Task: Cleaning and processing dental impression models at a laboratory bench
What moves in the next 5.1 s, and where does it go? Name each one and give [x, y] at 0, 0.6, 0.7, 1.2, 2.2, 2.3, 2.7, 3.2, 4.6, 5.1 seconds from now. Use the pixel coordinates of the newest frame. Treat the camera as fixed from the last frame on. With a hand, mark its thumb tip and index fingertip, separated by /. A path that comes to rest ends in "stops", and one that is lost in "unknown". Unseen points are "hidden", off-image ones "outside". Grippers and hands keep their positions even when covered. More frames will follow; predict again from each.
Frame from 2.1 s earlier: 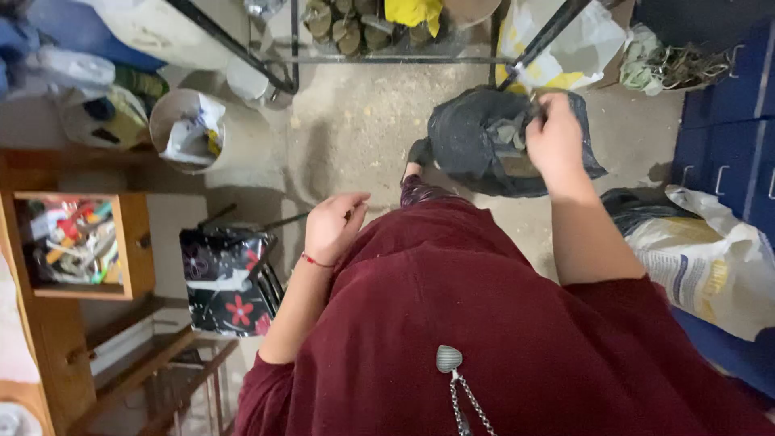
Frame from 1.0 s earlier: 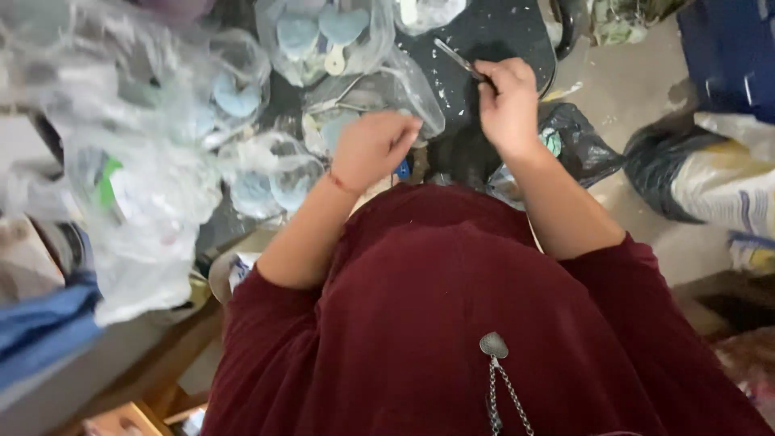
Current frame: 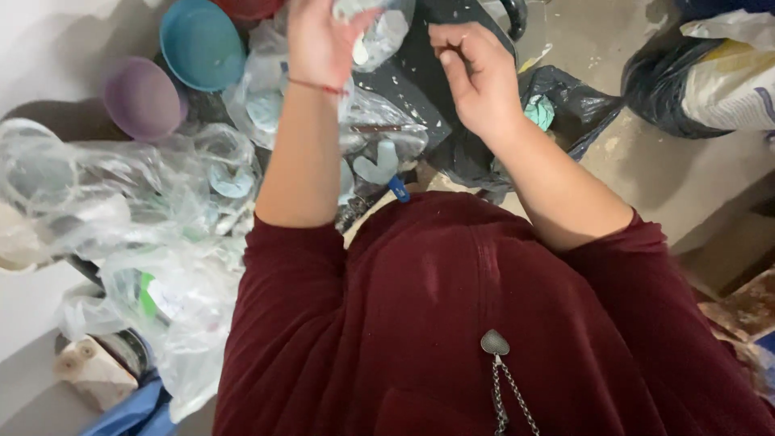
light blue plaster dental cast: [378, 36] [528, 87] [551, 94] [630, 130] [587, 97] [586, 86] [512, 79] [433, 96] [412, 101] [387, 103]
white dental impression tray: [379, 40] [553, 129] [576, 138] [663, 169] [639, 159] [639, 147] [578, 129] [464, 126] hidden hidden
white alginate impression mold: hidden [572, 114] [596, 124] [679, 159] [626, 108] [623, 96] [536, 87] [441, 103] [415, 103] [382, 111]
left hand: outside [550, 111]/[555, 66] [577, 121]/[579, 77] [669, 160]/[687, 118] [631, 131]/[619, 93] [615, 116]/[608, 89] [547, 125]/[524, 64] [455, 134]/[434, 77] [426, 129]/[395, 80] [390, 125]/[355, 74]
right hand: [449, 51]/[433, 37] [584, 127]/[579, 101] [606, 136]/[601, 115] [733, 126]/[709, 128] [655, 191]/[687, 131] [662, 169]/[664, 123] [587, 142]/[565, 102] [466, 125]/[446, 112] [434, 90]/[423, 97] unknown

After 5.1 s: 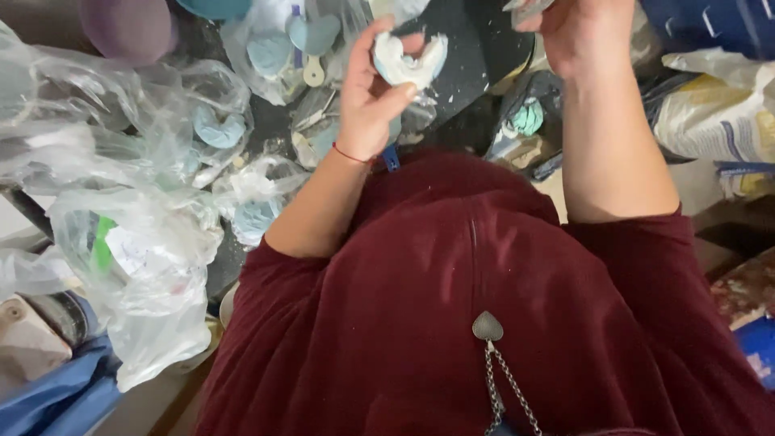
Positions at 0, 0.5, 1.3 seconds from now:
light blue plaster dental cast: [408, 65] [422, 61] [454, 28]
white dental impression tray: hidden [540, 27] [639, 106]
white alginate impression mold: [409, 67] [423, 64] [456, 29]
left hand: [415, 84]/[387, 21] [421, 80]/[404, 21] [452, 49]/[456, 6]

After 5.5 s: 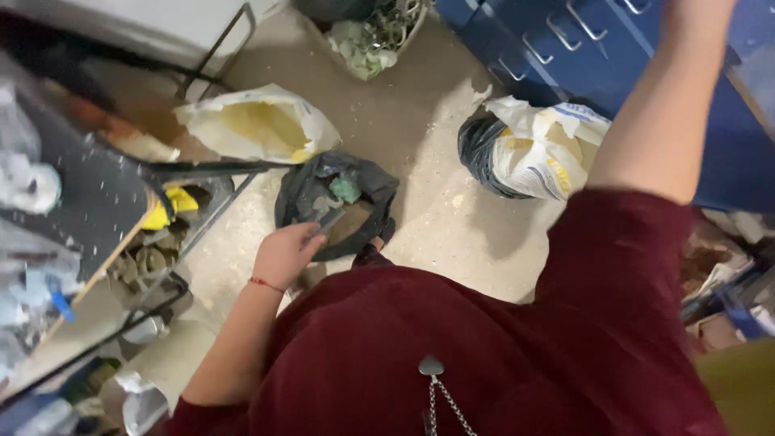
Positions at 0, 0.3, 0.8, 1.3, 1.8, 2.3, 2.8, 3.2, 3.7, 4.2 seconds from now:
light blue plaster dental cast: [30, 188] [32, 188] [35, 189] [37, 190] outside [49, 428] outside [88, 393] outside outside
white alginate impression mold: [30, 188] [32, 188] [36, 189] [38, 190] outside [56, 433] outside [102, 398] outside outside
left hand: [322, 240]/[317, 231] [307, 240]/[300, 227] [133, 231]/[135, 220] [62, 192]/[48, 186] [68, 324]/[31, 289] [159, 366]/[145, 339] [180, 384]/[160, 370] [159, 373]/[132, 346] [90, 398]/[91, 342] [113, 417]/[86, 347]
right hand: outside/[609, 1] [450, 131]/[461, 138] [361, 239]/[354, 212] [146, 280]/[146, 264] [32, 331]/[52, 305] outside/[70, 401] [109, 434]/[132, 422] [114, 435]/[135, 409] [89, 423]/[83, 387] [113, 421]/[114, 394]

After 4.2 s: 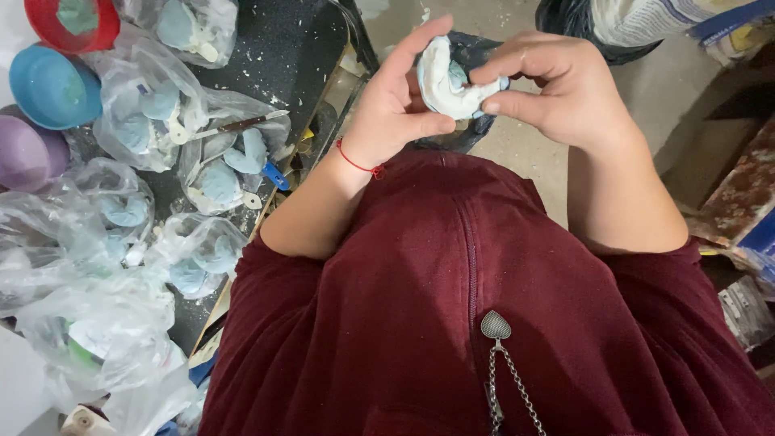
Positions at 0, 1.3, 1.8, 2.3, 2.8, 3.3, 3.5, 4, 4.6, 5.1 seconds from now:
light blue plaster dental cast: [451, 90] [309, 82] [241, 83] [226, 84] [314, 81] [380, 74] [400, 65] [436, 75] [427, 80] [427, 80]
white alginate impression mold: [447, 90] [309, 82] [240, 81] [223, 75] [312, 78] [381, 69] [401, 61] [437, 74] [424, 74] [427, 80]
small blue plaster fragment: hidden [389, 93] [348, 75] [320, 71] [298, 68] stops
left hand: [461, 126]/[446, 25] [333, 108]/[280, 47] [246, 101]/[212, 56] [198, 93]/[217, 51] [315, 96]/[314, 45] [360, 80]/[387, 55] [375, 67]/[409, 60] [445, 105]/[444, 48] [443, 108]/[441, 43] [444, 120]/[435, 36]
right hand: [481, 107]/[476, 78] [385, 97]/[389, 67] [346, 73]/[334, 51] [282, 60]/[272, 39] [328, 107]/[302, 72] [420, 57]/[406, 51] [445, 61]/[440, 42] [437, 101]/[435, 68] [445, 79]/[427, 70] [474, 57]/[460, 54]

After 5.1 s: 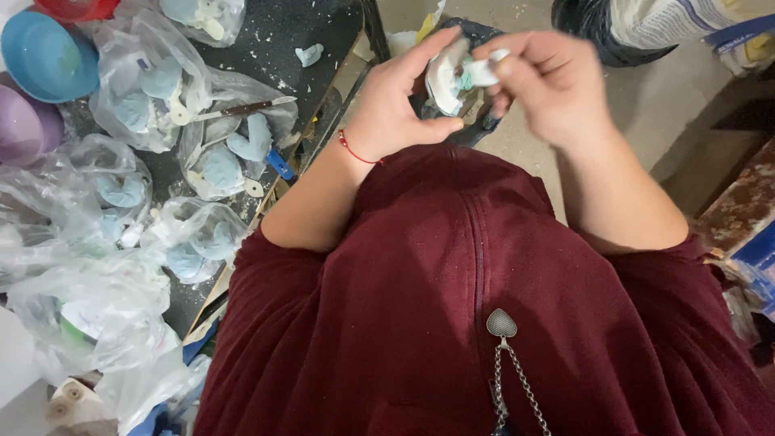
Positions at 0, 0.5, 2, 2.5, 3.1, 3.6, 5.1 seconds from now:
light blue plaster dental cast: [444, 81] [434, 67] [468, 98] [453, 79] [458, 72] [456, 88] [460, 112]
white alginate impression mold: [444, 81] [429, 62] [469, 72] [452, 65] [461, 62] [456, 70] [465, 100]
left hand: [458, 123]/[456, 35] [454, 120]/[437, 12] [475, 137]/[482, 57] [470, 123]/[468, 17] [474, 119]/[474, 28] [471, 136]/[472, 36] [462, 148]/[481, 69]
right hand: [497, 61]/[481, 56] [516, 74]/[513, 37] [503, 44]/[480, 45] [528, 42]/[522, 25] [441, 87]/[480, 70] [483, 48]/[487, 57] [496, 68]/[475, 85]

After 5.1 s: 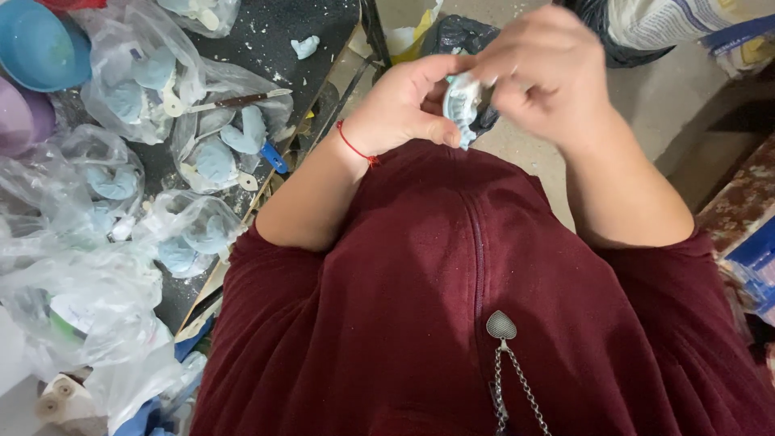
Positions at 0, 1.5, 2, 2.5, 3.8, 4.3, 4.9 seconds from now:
light blue plaster dental cast: [461, 107] [465, 71] [465, 68] [465, 76] [155, 223] [145, 210] [152, 209]
white alginate impression mold: [467, 94] [472, 64] [548, 9] hidden hidden hidden hidden
left hand: [463, 142]/[483, 63] [474, 104]/[479, 38] [464, 101]/[460, 22] [469, 113]/[465, 30] [193, 217]/[115, 218] [168, 220]/[116, 199] [181, 215]/[123, 205]
right hand: [499, 62]/[478, 79] [470, 64]/[473, 60] [560, 5]/outside [505, 40]/[505, 68] unknown

